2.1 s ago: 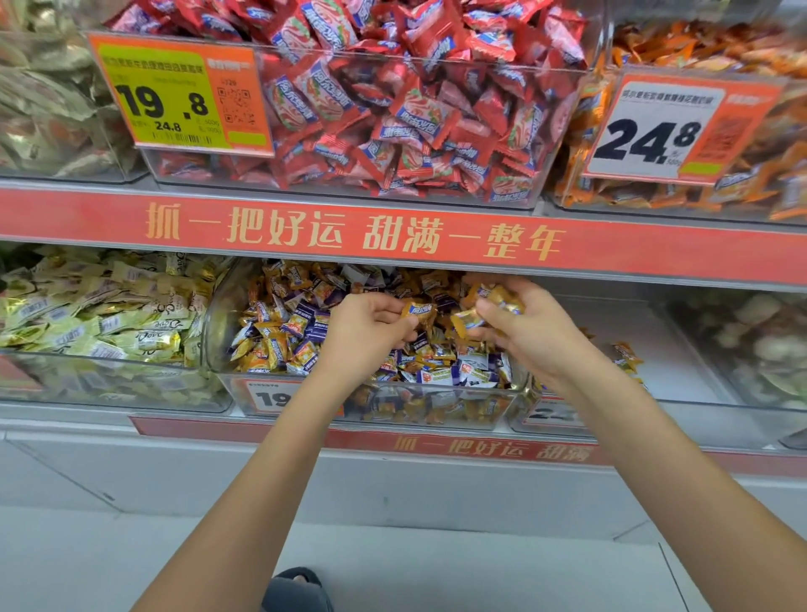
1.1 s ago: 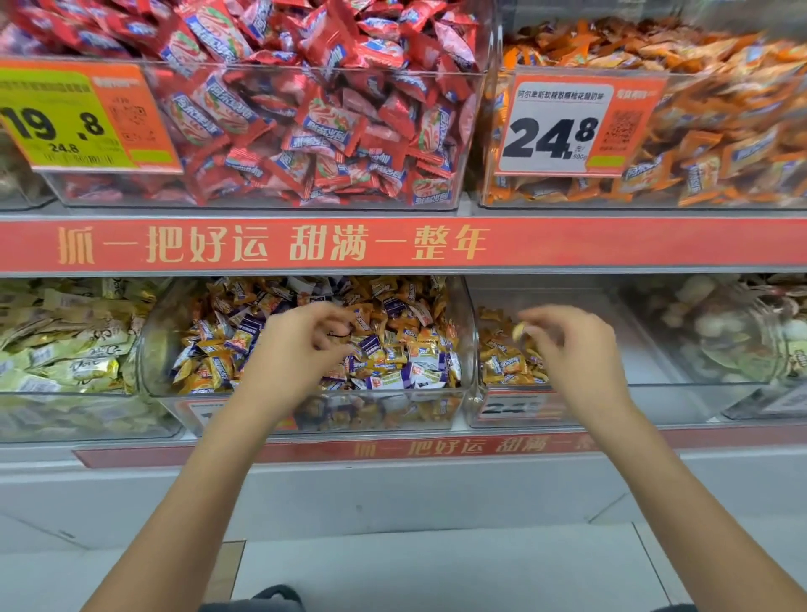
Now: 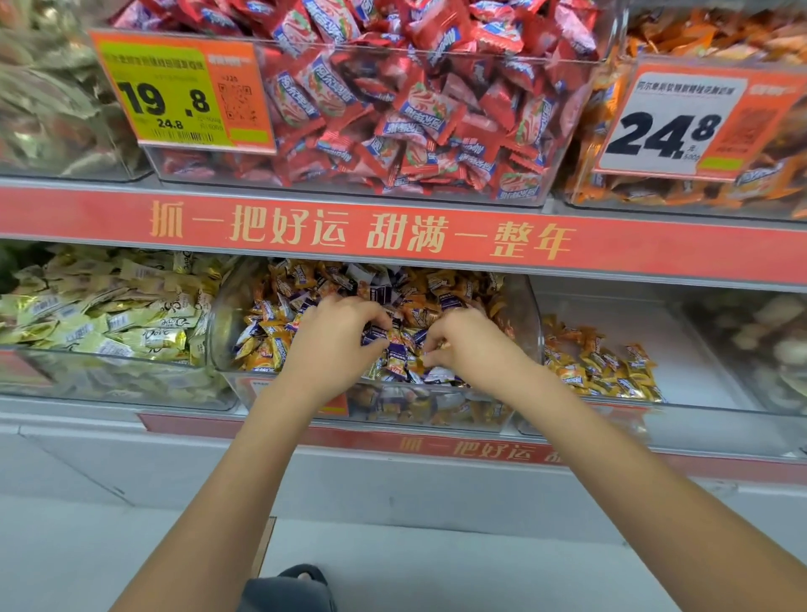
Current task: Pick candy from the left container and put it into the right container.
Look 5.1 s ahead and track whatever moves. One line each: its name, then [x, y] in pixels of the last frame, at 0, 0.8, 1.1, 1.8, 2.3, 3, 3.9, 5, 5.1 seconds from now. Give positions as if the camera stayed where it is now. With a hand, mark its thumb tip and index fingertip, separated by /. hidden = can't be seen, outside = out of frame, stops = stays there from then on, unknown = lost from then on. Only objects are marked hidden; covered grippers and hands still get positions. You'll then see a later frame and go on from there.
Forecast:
handful of orange wrapped candies: hidden hidden [411, 304] [498, 314] hidden hidden hidden hidden hidden
left hand: [388, 332]/[389, 321] [401, 343]/[400, 330] [395, 340]/[396, 325] [410, 330]/[412, 322] [387, 351]/[400, 341] [385, 336]/[394, 310] [426, 338]/[413, 298] [385, 374]/[396, 339] [391, 375]/[401, 344]
right hand: [419, 353]/[424, 353] [408, 321]/[425, 286] [393, 316]/[408, 271] [486, 309]/[475, 295] [606, 318]/[588, 310] [386, 322]/[388, 280] [444, 296]/[451, 281] [532, 328]/[524, 316] [478, 336]/[467, 322]

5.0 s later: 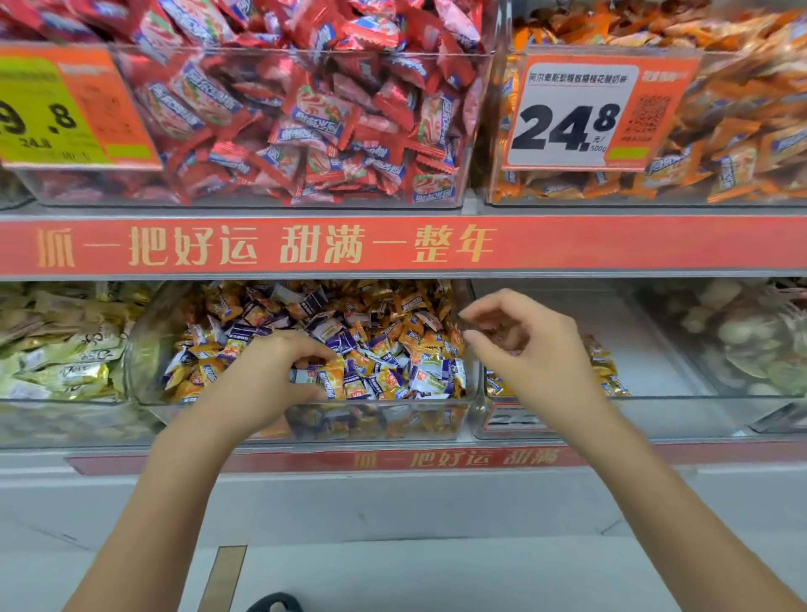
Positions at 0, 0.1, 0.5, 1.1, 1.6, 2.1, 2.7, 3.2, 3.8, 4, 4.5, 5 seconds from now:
orange wrapped candy: hidden hidden hidden [364, 319] [532, 344] hidden hidden hidden hidden hidden hidden hidden
handful of orange wrapped candies: hidden hidden hidden hidden hidden hidden hidden hidden [417, 357] [520, 317] hidden hidden
left hand: [327, 391]/[339, 353] [333, 392]/[343, 358] [329, 370]/[320, 366] [332, 328]/[325, 324] [451, 389]/[459, 356] [403, 378]/[405, 368] [375, 381]/[394, 369] [382, 392]/[384, 394] [379, 379]/[383, 380] [373, 376]/[387, 377] [386, 393]/[389, 391] [379, 374]/[374, 375]
right hand: [467, 333]/[457, 320] [414, 345]/[400, 331] [373, 377]/[353, 339] [368, 320]/[368, 319] [531, 346]/[530, 336] [502, 334]/[481, 331] [409, 444]/[397, 363] [387, 428]/[393, 376] [402, 354]/[400, 362] [513, 301]/[496, 306] [419, 384]/[410, 368] [398, 449]/[396, 409]

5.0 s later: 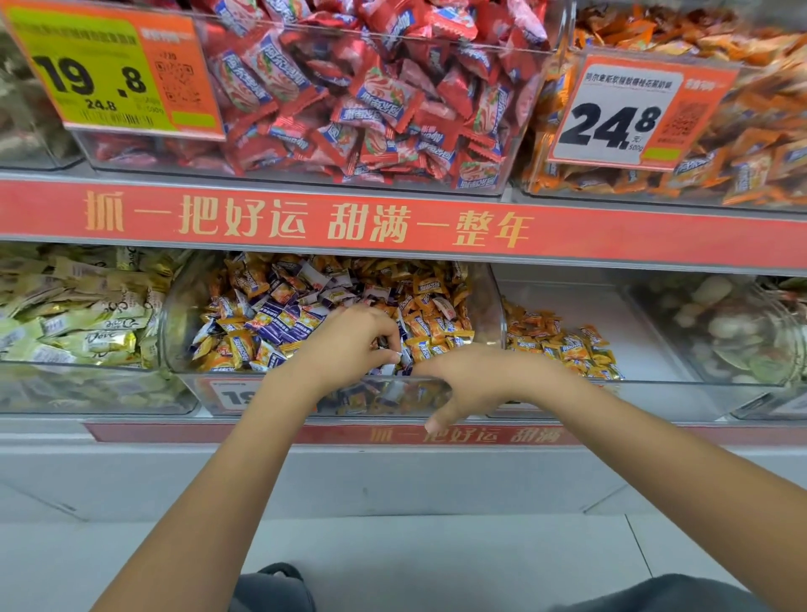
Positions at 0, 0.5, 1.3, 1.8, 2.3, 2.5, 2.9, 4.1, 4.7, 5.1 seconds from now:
handful of orange wrapped candies: hidden [450, 365] [447, 360] [548, 307] hidden hidden hidden hidden hidden hidden
handful of orange wrapped candies: hidden hidden hidden hidden hidden hidden hidden [417, 325] [464, 305] hidden
left hand: [401, 352]/[396, 353] [403, 354]/[398, 353] [406, 348]/[420, 348] [434, 341]/[444, 336] [396, 355]/[412, 353] [388, 350]/[398, 347] [388, 350]/[398, 347] [394, 359]/[394, 343] [408, 337]/[407, 334] [429, 350]/[426, 353]
right hand: [422, 422]/[417, 386] [440, 386]/[422, 374] [449, 379]/[434, 364] [541, 307]/[536, 296] [426, 376]/[420, 358] [418, 387]/[419, 372] [414, 416]/[412, 394] [405, 354]/[403, 318] [448, 290]/[434, 290] [565, 280]/[547, 289]

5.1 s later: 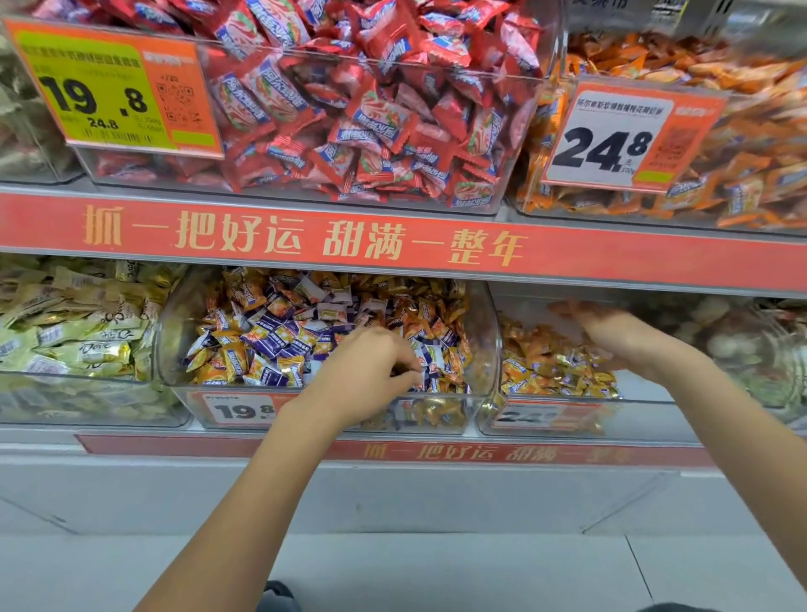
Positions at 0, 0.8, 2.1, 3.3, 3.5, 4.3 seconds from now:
left hand: [424, 365]/[421, 368] [392, 373]/[390, 380] [399, 342]/[387, 315] [401, 333]/[388, 319] [404, 324]/[376, 314] [424, 383]/[423, 375]
right hand: [561, 298]/[544, 305] [393, 332]/[406, 277] [414, 299]/[408, 306] [398, 300]/[388, 310] [380, 288]/[372, 301] [524, 325]/[517, 317]

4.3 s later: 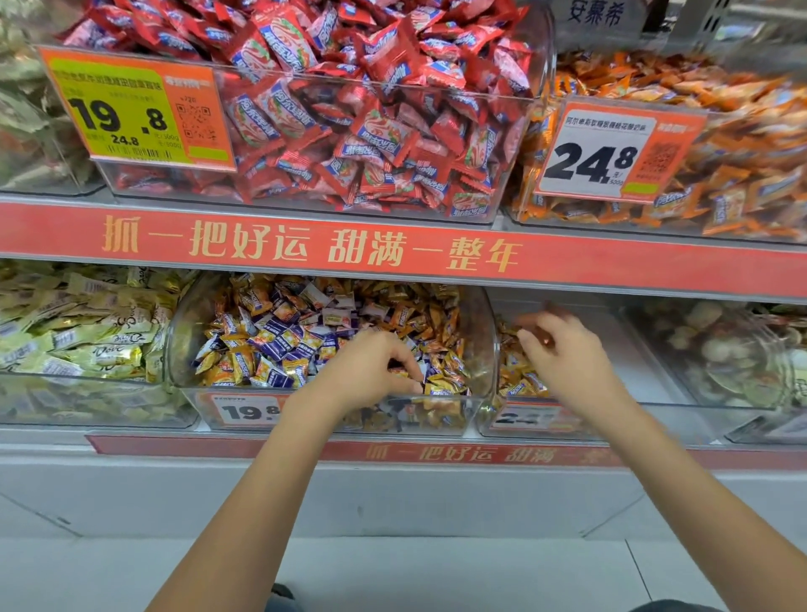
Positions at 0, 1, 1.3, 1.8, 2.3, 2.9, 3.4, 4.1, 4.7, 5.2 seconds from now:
handful of orange wrapped candies: hidden hidden hidden hidden [420, 305] [554, 326] hidden hidden hidden hidden
left hand: [424, 385]/[423, 378] [393, 384]/[398, 375] [393, 379]/[399, 371] [397, 373]/[396, 366] [377, 355]/[377, 352] [441, 361]/[430, 370] [436, 398]/[402, 390] [440, 385]/[406, 381] [440, 394]/[417, 377] [285, 342]/[265, 362]
right hand: [520, 329]/[514, 321] [425, 333]/[441, 345] [545, 301]/[546, 328] [403, 326]/[423, 288] [418, 299]/[420, 286] [547, 321]/[540, 319] [522, 332]/[503, 321] [582, 340]/[557, 338] [450, 390]/[467, 403] [454, 383]/[462, 398]

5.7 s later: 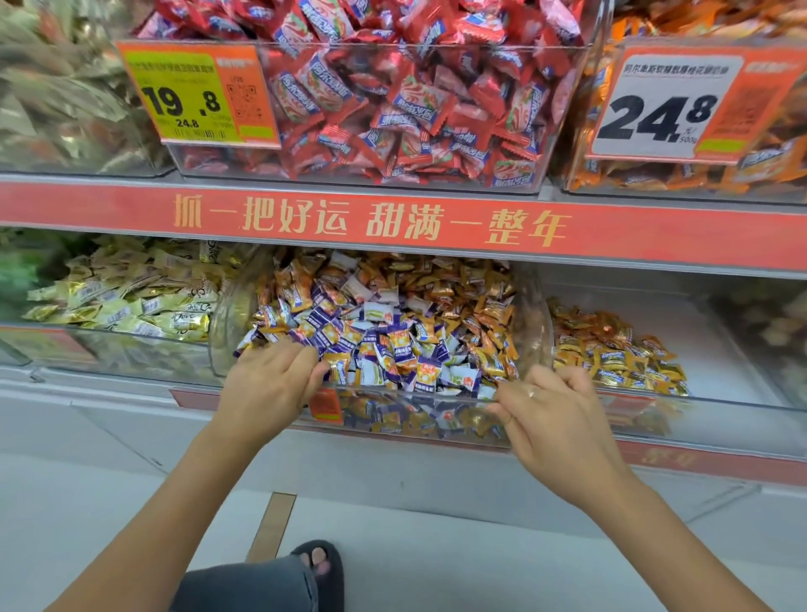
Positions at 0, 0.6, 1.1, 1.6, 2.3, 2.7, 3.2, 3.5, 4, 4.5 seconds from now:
handful of orange wrapped candies: hidden hidden [471, 338] [462, 306] [604, 314] hidden hidden hidden hidden hidden
orange wrapped candy: hidden hidden hidden hidden [452, 308] [481, 316] [517, 328] [636, 320] hidden hidden
left hand: [325, 346]/[302, 362] [366, 334]/[349, 359] [406, 310]/[390, 337] [451, 320]/[442, 291] [465, 306]/[466, 311] [474, 306]/[489, 311] [512, 324]/[511, 334] [484, 327]/[488, 307] [446, 390]/[456, 385] [444, 374]/[451, 371]
right hand: [497, 390]/[511, 408] [484, 386]/[464, 302] [479, 371]/[463, 330] [451, 320]/[443, 297] [600, 308]/[605, 298] [620, 335]/[595, 321] [518, 344]/[512, 312] [631, 317]/[638, 316] [517, 402]/[466, 348] [474, 383]/[469, 366]

